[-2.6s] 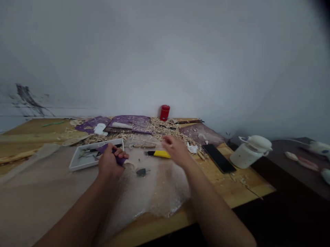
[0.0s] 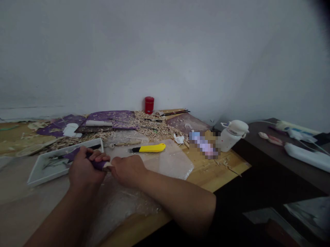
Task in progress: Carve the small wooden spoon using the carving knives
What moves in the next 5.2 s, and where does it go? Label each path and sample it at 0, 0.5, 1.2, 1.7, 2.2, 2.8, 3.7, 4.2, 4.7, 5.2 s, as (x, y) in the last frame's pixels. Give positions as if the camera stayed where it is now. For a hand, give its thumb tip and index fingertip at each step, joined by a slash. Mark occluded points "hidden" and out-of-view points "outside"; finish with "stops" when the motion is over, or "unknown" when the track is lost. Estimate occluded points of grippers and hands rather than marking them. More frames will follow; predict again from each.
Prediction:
small pale wooden spoon: (107, 166) (104, 165) (111, 165) (110, 167) (104, 167) (101, 169) (110, 160) (101, 171) (106, 165) (105, 168)
folded purple sandpaper: (87, 159) (81, 159) (89, 159) (89, 160) (78, 160) (72, 161) (86, 152) (73, 157) (78, 154) (81, 159)
left hand: (93, 147)/(90, 154) (85, 146)/(83, 152) (90, 145)/(92, 151) (86, 145)/(89, 152) (78, 145)/(84, 151) (68, 145)/(72, 153) (80, 142)/(85, 144) (60, 149)/(84, 131) (84, 143)/(86, 144) (75, 142)/(87, 148)
right hand: (109, 169)/(116, 166) (108, 169)/(115, 167) (111, 168)/(117, 166) (111, 169)/(117, 167) (109, 169)/(112, 177) (116, 170)/(119, 173) (114, 161)/(117, 168) (105, 168)/(109, 178) (102, 173)/(107, 171) (101, 177)/(111, 179)

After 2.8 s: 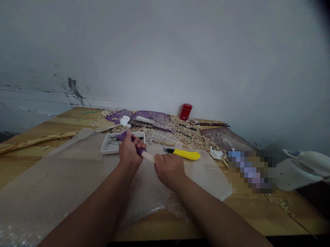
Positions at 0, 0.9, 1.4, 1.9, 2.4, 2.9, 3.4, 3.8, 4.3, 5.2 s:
small pale wooden spoon: (148, 156) (155, 151) (153, 158) (155, 155) (152, 157) (151, 156) (147, 155) (148, 155) (152, 157) (154, 157)
folded purple sandpaper: (132, 143) (141, 139) (139, 140) (140, 139) (139, 143) (136, 142) (124, 138) (126, 139) (137, 143) (141, 145)
left hand: (131, 131)/(133, 137) (140, 130)/(141, 133) (136, 132)/(147, 123) (145, 132)/(146, 133) (138, 130)/(144, 136) (136, 129)/(139, 136) (128, 128)/(131, 136) (131, 129)/(134, 136) (137, 130)/(139, 137) (143, 133)/(144, 139)
right hand: (158, 161)/(159, 165) (158, 153)/(158, 161) (155, 156)/(154, 166) (151, 160)/(152, 160) (149, 163)/(153, 168) (149, 163)/(155, 166) (149, 165)/(154, 166) (150, 164)/(154, 166) (150, 163)/(155, 165) (150, 162)/(154, 163)

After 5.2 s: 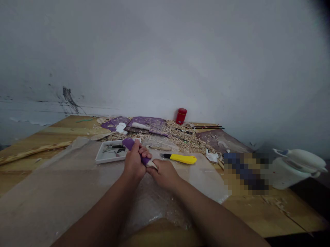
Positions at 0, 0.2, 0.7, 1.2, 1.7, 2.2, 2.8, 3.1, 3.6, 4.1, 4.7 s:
small pale wooden spoon: (151, 164) (150, 163) (149, 162) (147, 163) (147, 162) (149, 165) (150, 165) (144, 163) (143, 163) (150, 165) (150, 164)
folded purple sandpaper: (137, 152) (135, 151) (134, 150) (129, 149) (129, 148) (133, 152) (136, 152) (122, 147) (121, 147) (136, 153) (136, 152)
left hand: (138, 140)/(140, 146) (136, 138)/(139, 145) (135, 138)/(136, 144) (131, 137)/(133, 144) (131, 136)/(132, 143) (138, 141)/(139, 147) (142, 142)/(142, 149) (127, 137)/(129, 142) (127, 137)/(128, 143) (139, 140)/(141, 148) (140, 140)/(141, 147)

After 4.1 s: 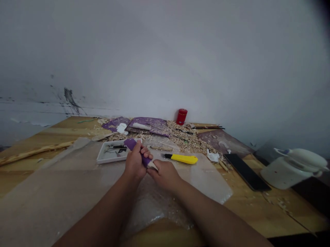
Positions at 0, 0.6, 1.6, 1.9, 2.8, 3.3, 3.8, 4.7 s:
folded purple sandpaper: (138, 152) (138, 152) (135, 150) (130, 149) (133, 149) (137, 152) stops
left hand: (141, 140)/(142, 147) (141, 140)/(142, 146) (140, 139)/(140, 145) (136, 138)/(135, 144) (139, 140)/(137, 145) (142, 141)/(139, 146) stops
right hand: (148, 170)/(152, 169) (148, 170)/(152, 169) (146, 166)/(149, 174) (147, 167)/(149, 176) stops

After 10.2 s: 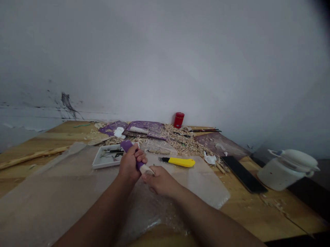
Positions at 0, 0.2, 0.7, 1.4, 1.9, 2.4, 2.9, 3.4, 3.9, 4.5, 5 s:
small pale wooden spoon: (144, 169) (141, 169) (143, 165) (158, 158) (167, 159) (172, 154) (170, 163) (166, 172) (157, 192) (159, 186) (165, 169)
folded purple sandpaper: (132, 155) (119, 150) (116, 151) (134, 151) (150, 166) (149, 162) (148, 164) (148, 164) (148, 165) (146, 164) (146, 163)
left hand: (139, 144)/(136, 149) (130, 141)/(129, 147) (119, 140)/(119, 144) (140, 143)/(141, 148) (161, 165)/(161, 165) (153, 150)/(159, 163) (149, 147)/(157, 167) (151, 149)/(157, 167) (151, 150)/(158, 165) (149, 148)/(157, 163) (149, 148)/(156, 163)
right hand: (143, 177)/(144, 182) (142, 178)/(145, 183) (147, 170)/(148, 176) (171, 148)/(171, 152) (177, 143)/(177, 146) (163, 156)/(163, 153) (158, 168)/(155, 165) (156, 173)/(153, 170) (152, 180)/(147, 177) (153, 178)/(148, 174) (153, 175)/(150, 172)

